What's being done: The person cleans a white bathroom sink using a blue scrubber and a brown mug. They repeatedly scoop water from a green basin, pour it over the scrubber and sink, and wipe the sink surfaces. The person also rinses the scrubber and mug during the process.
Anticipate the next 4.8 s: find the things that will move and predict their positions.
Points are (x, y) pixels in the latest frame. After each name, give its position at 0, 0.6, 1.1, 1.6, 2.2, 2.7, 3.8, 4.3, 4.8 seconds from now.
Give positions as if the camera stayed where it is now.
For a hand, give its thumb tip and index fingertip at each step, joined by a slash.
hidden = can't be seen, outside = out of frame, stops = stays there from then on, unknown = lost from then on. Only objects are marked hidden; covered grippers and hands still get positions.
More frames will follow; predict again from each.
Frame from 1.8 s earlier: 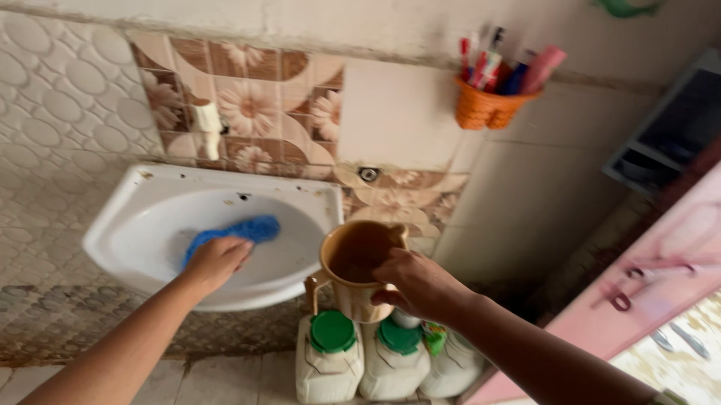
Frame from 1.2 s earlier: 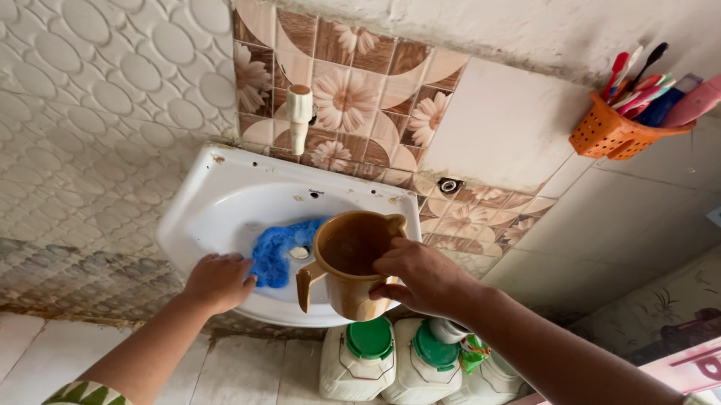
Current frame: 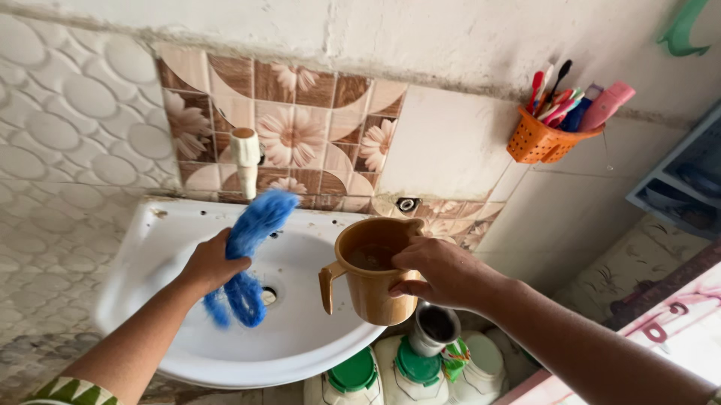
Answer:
blue mesh scrubber: (244, 250) (247, 256) (265, 264) (268, 269) (283, 259) (281, 260) (280, 252) (287, 251) (281, 245)
brown plastic mug: (377, 269) (326, 232) (332, 211) (338, 198) (345, 187) stops
left hand: (247, 262)/(237, 239) (251, 247)/(249, 226) (271, 238)/(273, 228) (278, 230)/(280, 228) (288, 205)/(289, 201) (292, 201)/(289, 197) (298, 230)/(291, 217) (297, 226)/(293, 200) (294, 235)/(292, 205)
right hand: (394, 297)/(407, 281) (317, 242)/(329, 214) (318, 221)/(309, 180) (317, 210)/(306, 166) (322, 197)/(312, 151) (324, 192)/(315, 151) (323, 196)/(312, 151) (321, 196)/(313, 152) (319, 201)/(301, 149)

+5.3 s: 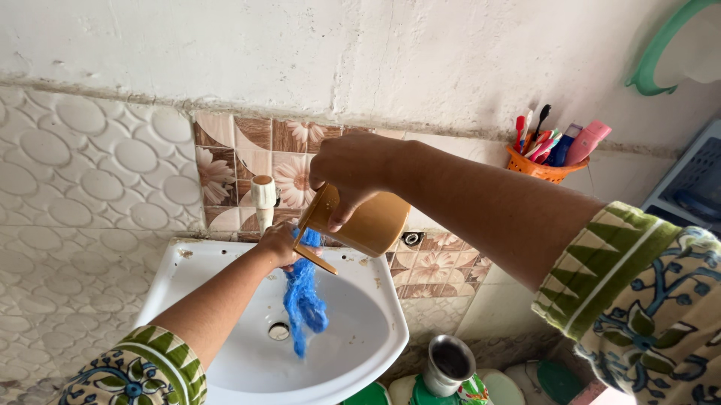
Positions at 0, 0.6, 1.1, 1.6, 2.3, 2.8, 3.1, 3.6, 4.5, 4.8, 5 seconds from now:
blue mesh scrubber: (302, 288) (293, 275) (291, 287) (287, 275) (291, 269) (286, 259) (290, 274) (292, 267) (313, 216) (320, 177) (302, 129)
brown plastic mug: (360, 217) (370, 242) (351, 232) (398, 239) (361, 235) (385, 235) (345, 222) (395, 250) (409, 235) (418, 221) (418, 224)
left hand: (318, 252)/(307, 236) (305, 238)/(290, 238) (304, 247)/(284, 245) (302, 239)/(283, 237) (289, 228)/(283, 230) (303, 239)/(295, 231) (303, 251)/(299, 248) (313, 239)/(293, 238) (320, 185)/(308, 196) (319, 144)/(312, 154) (280, 103)/(277, 120)
right hand: (338, 235)/(323, 191) (348, 254)/(342, 211) (324, 248)/(318, 204) (378, 254)/(374, 218) (337, 253)/(329, 214) (362, 253)/(360, 218) (328, 243)/(314, 202) (365, 266)/(372, 233) (378, 247)/(390, 208) (387, 229)/(396, 194) (388, 228)/(395, 194)

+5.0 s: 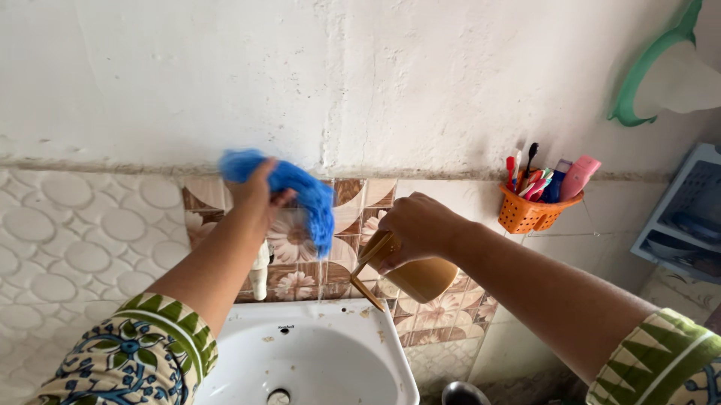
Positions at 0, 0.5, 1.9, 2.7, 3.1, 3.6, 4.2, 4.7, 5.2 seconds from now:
blue mesh scrubber: (295, 183) (254, 223) (275, 224) stops
brown plastic mug: (413, 268) (382, 274) (383, 260) outside outside outside outside outside outside
left hand: (273, 162)/(271, 177) (229, 213)/(213, 214) (273, 225)/(267, 232) (689, 382)/(665, 390) outside outside outside outside outside
right hand: (384, 275)/(388, 240) (355, 282)/(358, 249) (388, 287)/(394, 261) outside outside outside outside outside outside

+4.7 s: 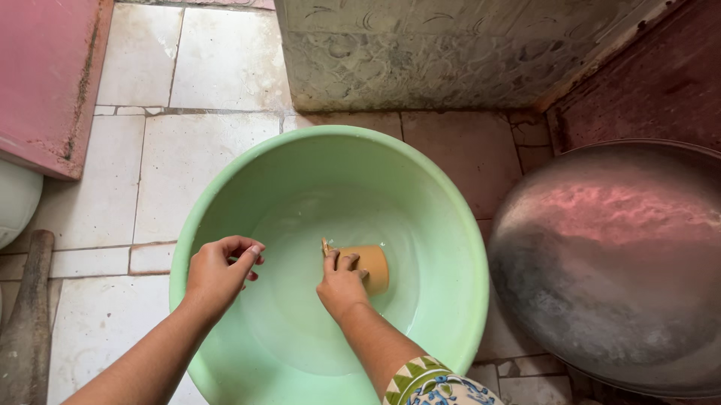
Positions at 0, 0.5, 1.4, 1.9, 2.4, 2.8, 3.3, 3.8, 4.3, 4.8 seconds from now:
brown plastic mug: (360, 270) (326, 251) hidden hidden hidden hidden hidden hidden hidden hidden
left hand: (255, 250)/(258, 253) (218, 266)/(230, 263) unknown
right hand: (344, 295)/(338, 277) (332, 285)/(345, 275) unknown

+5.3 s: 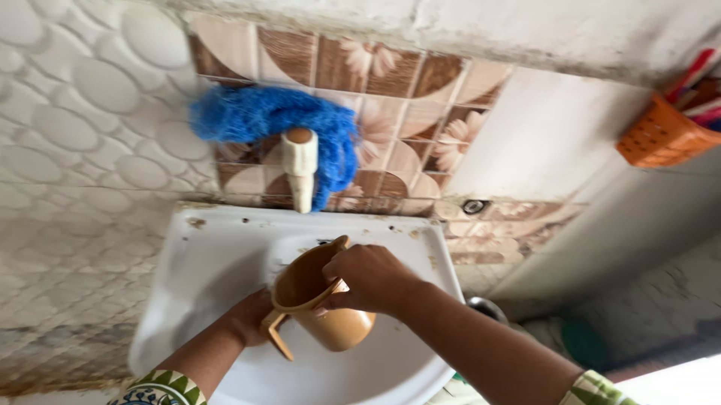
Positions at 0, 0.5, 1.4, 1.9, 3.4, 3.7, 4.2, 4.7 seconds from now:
brown plastic mug: (322, 297) (359, 314) (353, 308) (347, 302) stops
left hand: (332, 296)/(340, 276) (314, 285)/(322, 300) (315, 291)/(315, 300) (248, 353)/(247, 349) (261, 349)/(257, 325) (178, 325)/(143, 294) (138, 332)/(135, 293) (142, 333)/(131, 291)
right hand: (324, 312)/(335, 285) (360, 339)/(374, 324) (326, 282)/(320, 292) (297, 383)/(306, 377) (307, 399)/(309, 394) outside/(311, 395) (167, 371)/(164, 308) (169, 313)/(164, 260)

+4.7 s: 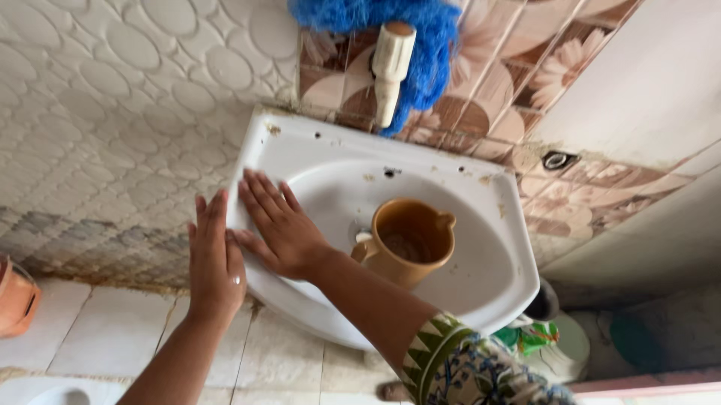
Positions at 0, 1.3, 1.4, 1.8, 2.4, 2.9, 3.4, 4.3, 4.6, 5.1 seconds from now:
brown plastic mug: (408, 242) (408, 242) (408, 242) (408, 242) (408, 242) (408, 242) (441, 258) (377, 247) (364, 247) (431, 249)
left hand: (231, 233)/(226, 194) (240, 228)/(230, 192) (239, 233)/(229, 195) (238, 239)/(225, 200) (328, 280)/(311, 241) (382, 243)/(345, 221) (423, 252)/(415, 232) (366, 243)/(335, 227) (354, 255)/(320, 242) (379, 234)/(387, 247)
right hand: (253, 221)/(252, 176) (317, 337)/(345, 317) (371, 358)/(400, 330) (306, 326)/(326, 325) (345, 321)/(357, 330) (494, 259)/(486, 248) (393, 243)/(379, 249) (354, 321)/(371, 286) (429, 304)/(436, 289) (444, 292)/(456, 261)

